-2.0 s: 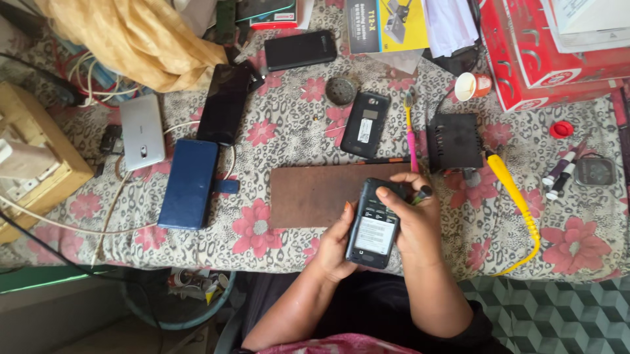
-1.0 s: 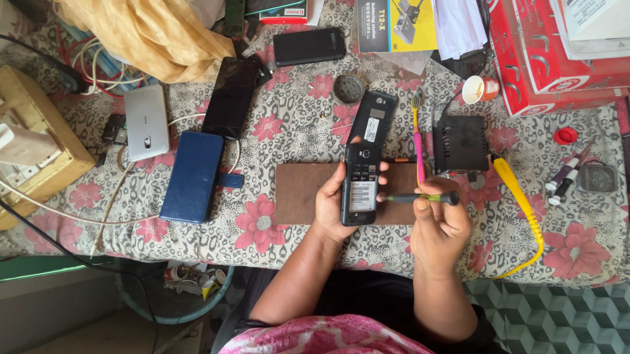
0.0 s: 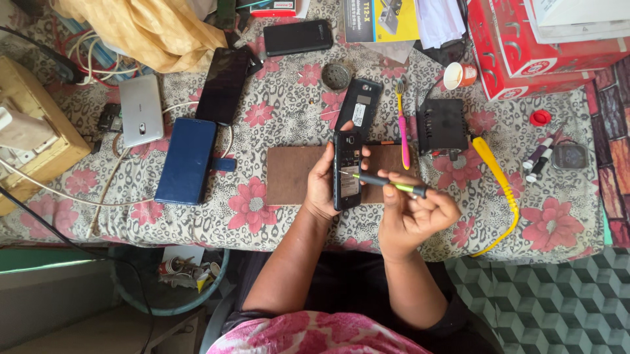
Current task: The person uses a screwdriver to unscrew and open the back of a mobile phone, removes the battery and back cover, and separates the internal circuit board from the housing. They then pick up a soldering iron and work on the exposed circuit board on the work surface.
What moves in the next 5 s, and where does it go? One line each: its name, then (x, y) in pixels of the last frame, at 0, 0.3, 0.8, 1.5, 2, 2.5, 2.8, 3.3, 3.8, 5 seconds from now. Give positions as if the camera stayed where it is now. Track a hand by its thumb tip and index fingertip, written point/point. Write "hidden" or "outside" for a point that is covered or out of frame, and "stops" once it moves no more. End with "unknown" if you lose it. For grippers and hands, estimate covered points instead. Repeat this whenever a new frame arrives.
black phone with open back and white label: (348, 170) (352, 183) (355, 178) (357, 179) (359, 181) (360, 183) (358, 183) (360, 183) (360, 184) (350, 174)
green and black screwdriver: (386, 182) (397, 190) (395, 177) (398, 184) (402, 183) (399, 184) (396, 181) (399, 181) (400, 179) (360, 146)
left hand: (327, 141)/(349, 121) (333, 153)/(361, 134) (339, 150)/(368, 133) (343, 157)/(368, 135) (346, 158)/(370, 138) (346, 156)/(377, 143) (344, 155)/(378, 145) (348, 153)/(380, 143) (347, 154)/(381, 145) (328, 146)/(353, 126)
right hand: (389, 185)/(425, 188) (400, 195)/(439, 201) (396, 185)/(432, 192) (389, 191)/(435, 197) (394, 187)/(438, 195) (382, 191)/(429, 196) (390, 188)/(428, 192) (390, 186)/(433, 190) (390, 182)/(432, 188) (350, 155)/(381, 141)

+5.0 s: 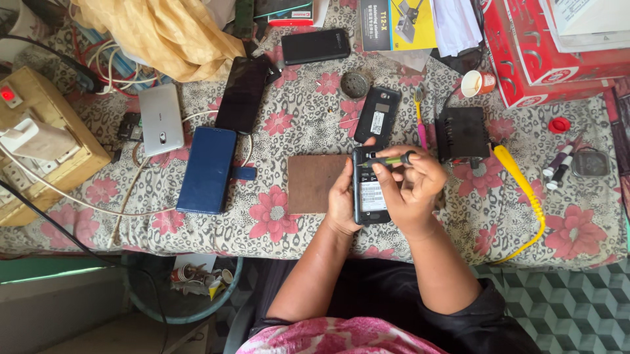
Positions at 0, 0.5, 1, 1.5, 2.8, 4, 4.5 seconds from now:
black phone with open back and white label: (371, 185) (377, 191) (380, 193) (381, 191) (382, 195) (364, 184) (369, 190)
green and black screwdriver: (388, 160) (390, 168) (400, 167) (405, 163) (396, 175) (382, 106) (427, 120)
left hand: (349, 157)/(374, 138) (355, 161)/(389, 161) (358, 162)/(396, 165) (358, 163)/(389, 156) (372, 173)/(384, 149) (335, 157)/(362, 139) (348, 165)/(372, 141)
right hand: (376, 168)/(411, 156) (382, 176)/(418, 165) (388, 181)/(427, 164) (391, 170)/(436, 156) (385, 179)/(393, 146) (379, 127)/(389, 95) (420, 135)/(425, 114)

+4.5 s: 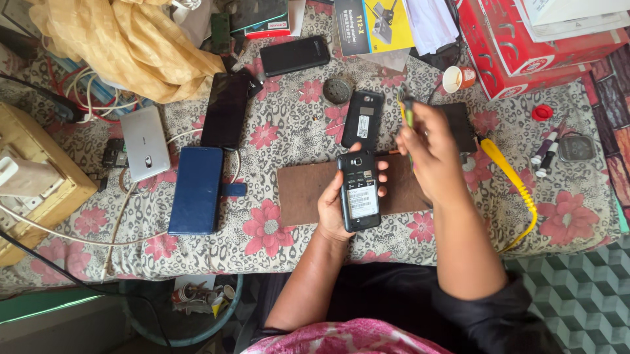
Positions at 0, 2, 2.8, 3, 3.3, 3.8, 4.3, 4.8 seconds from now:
green and black screwdriver: (408, 118) (416, 182) (408, 188) (410, 184) (417, 185) stops
right hand: (403, 132)/(406, 112) (416, 189)/(453, 187) (399, 191)/(432, 195) (404, 194)/(436, 193) (406, 189)/(450, 190) (411, 193)/(447, 196) (410, 193)/(451, 195) (409, 192)/(453, 196)

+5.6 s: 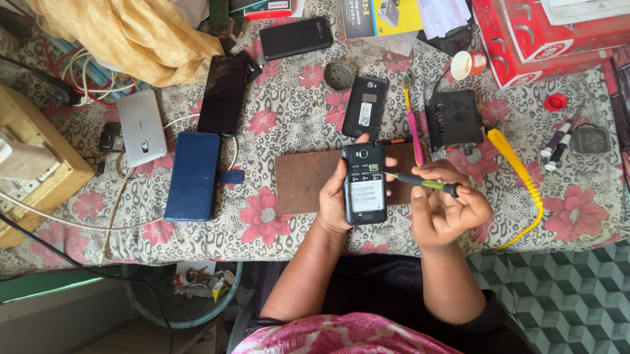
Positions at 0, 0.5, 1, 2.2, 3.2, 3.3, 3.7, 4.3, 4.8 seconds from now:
black phone with open back and white label: (364, 183) (364, 183) (365, 183) (364, 182) (368, 184) (367, 186) (369, 188) (351, 187) (350, 184)
green and black screwdriver: (421, 181) (421, 180) (424, 178) (409, 173) (406, 164) (403, 163) (403, 159) (401, 150) (370, 102)
right hand: (412, 185)/(458, 187) (409, 182)/(457, 186) (417, 183)/(463, 182) (382, 174)/(409, 147) (386, 174)/(408, 149) (385, 174)/(406, 148) (386, 172)/(407, 146) (385, 165)/(406, 141) (364, 118)/(382, 89)

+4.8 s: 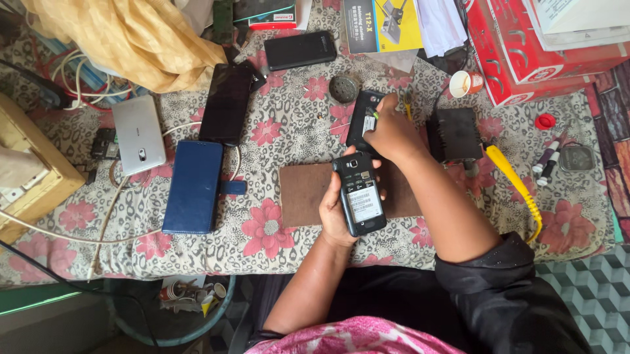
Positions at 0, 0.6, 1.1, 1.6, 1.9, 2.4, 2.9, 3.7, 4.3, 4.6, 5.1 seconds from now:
black phone with open back and white label: (359, 194) (358, 184) (354, 179) (357, 176) (356, 176) (357, 176) (358, 174) (359, 165) stops
green and black screwdriver: (374, 114) (434, 157) (427, 217) (429, 214) (426, 214) (423, 216) (420, 219) (416, 212) (411, 214) (417, 208) (410, 212)
left hand: (332, 169)/(354, 143) (328, 165)/(360, 143) (319, 162)/(362, 149) (329, 162)/(364, 148) (327, 163)/(363, 149) (327, 162)/(363, 148) (329, 161)/(367, 147) (336, 162)/(370, 148) stops
right hand: (369, 130)/(386, 103) (433, 169)/(453, 145) (423, 224)/(468, 218) (423, 221)/(466, 221) (419, 222)/(460, 222) (415, 222)/(455, 225) (404, 226)/(448, 229) (400, 214)/(444, 221) (405, 217)/(436, 223) (400, 217)/(443, 217) (405, 216)/(431, 216)

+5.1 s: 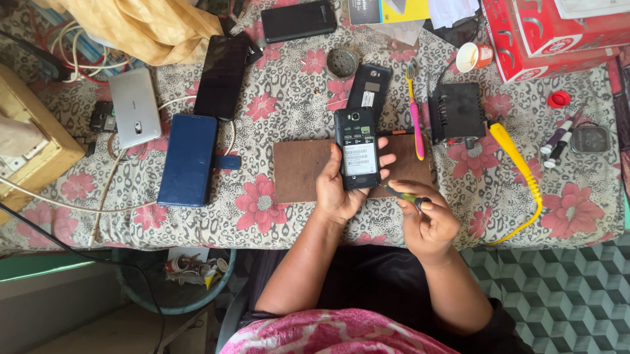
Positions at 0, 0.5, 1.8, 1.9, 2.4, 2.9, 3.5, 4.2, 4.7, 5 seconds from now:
right hand: (400, 200)/(426, 200) (398, 196)/(427, 194) (400, 198)/(435, 197) (394, 198)/(437, 196) (404, 194)/(440, 194) (398, 197)/(443, 195) (399, 199)/(443, 199) (402, 199)/(444, 201) (399, 202)/(440, 203) (401, 201)/(441, 198)

